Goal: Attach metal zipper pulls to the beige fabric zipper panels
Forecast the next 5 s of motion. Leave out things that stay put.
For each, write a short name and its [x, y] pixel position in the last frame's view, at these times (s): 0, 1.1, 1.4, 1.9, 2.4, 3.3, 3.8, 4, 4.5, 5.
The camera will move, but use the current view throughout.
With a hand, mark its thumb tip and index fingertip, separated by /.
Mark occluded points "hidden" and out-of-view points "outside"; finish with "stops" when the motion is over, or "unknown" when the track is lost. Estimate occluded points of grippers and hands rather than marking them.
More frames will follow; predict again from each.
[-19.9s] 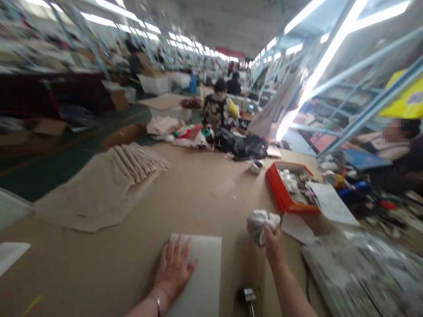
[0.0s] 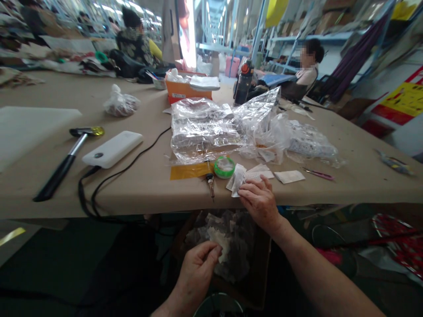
white printed care label: [239, 179] [240, 224] [236, 234] [244, 232] [246, 234] [240, 236] [237, 240] [237, 240] [239, 242] [246, 260]
white printed care label: hidden [260, 174] [259, 176] [256, 206] [249, 233] hidden hidden hidden hidden hidden
white printed care label: hidden hidden hidden hidden [293, 177] [300, 182] [241, 240] hidden hidden hidden
left hand: [223, 247]/[223, 258] [245, 219]/[245, 220] [242, 223]/[242, 224] [247, 221]/[250, 219] [251, 223]/[253, 223] [245, 225]/[247, 225] [244, 224]/[243, 228] [244, 224]/[242, 229] [244, 226]/[245, 230] [252, 240]/[258, 250]
right hand: [240, 196]/[237, 194] [253, 221]/[244, 215] [254, 195]/[252, 183] [262, 216]/[257, 217] [252, 247]/[248, 250] [300, 192]/[294, 188] [245, 260]/[237, 260] [246, 257]/[237, 257] [244, 259]/[236, 255] [262, 256]/[240, 232]

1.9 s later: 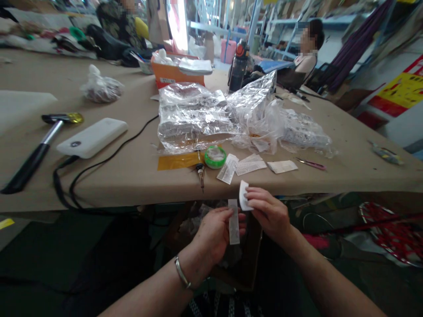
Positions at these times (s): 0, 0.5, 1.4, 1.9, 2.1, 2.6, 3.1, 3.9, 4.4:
white printed care label: [233, 222] [235, 224] [229, 226] [226, 230] [226, 230] [227, 232] [233, 249] [222, 242] [219, 244]
white printed care label: [245, 195] [237, 223] hidden hidden hidden hidden hidden hidden hidden
white printed care label: hidden [284, 166] [291, 171] [227, 230] hidden hidden hidden hidden hidden
left hand: [236, 211]/[239, 209] [240, 213]/[242, 213] [235, 215]/[236, 215] [233, 214]/[232, 218] [233, 214]/[231, 219] [233, 216]/[234, 220] [240, 229]/[245, 239] [232, 227]/[234, 235] [228, 226]/[230, 233]
right hand: [251, 206]/[246, 207] [240, 236]/[237, 239] [291, 182]/[285, 178] [233, 249]/[225, 249] [234, 246]/[225, 246] [232, 248]/[223, 244] [248, 245]/[228, 222] [228, 228]/[223, 213] [226, 225]/[218, 215]

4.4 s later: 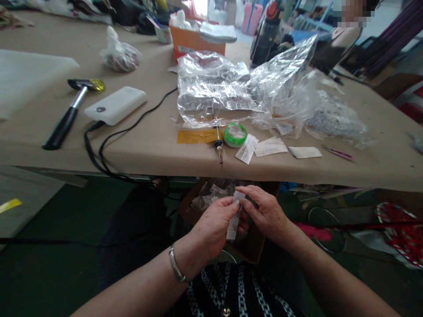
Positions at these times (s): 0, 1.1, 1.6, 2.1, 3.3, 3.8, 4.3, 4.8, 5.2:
white printed care label: [235, 216] [221, 180] [222, 193] [210, 193] [188, 168] stops
pink thread snips: [338, 153] [338, 153] [338, 153] [336, 146] [234, 172] [237, 166] [232, 170] [229, 173] [225, 179]
left hand: [246, 201]/[246, 208] [220, 175]/[222, 177] [227, 184]/[224, 186] [212, 183]/[210, 182] [195, 161]/[191, 167] stops
right hand: [243, 200]/[235, 190] [224, 175]/[226, 178] [228, 184]/[227, 187] [342, 141]/[341, 145] [245, 171]/[237, 172] [248, 170]/[238, 168] [239, 175]/[233, 176] [230, 177]/[231, 185] [226, 180]/[227, 188]

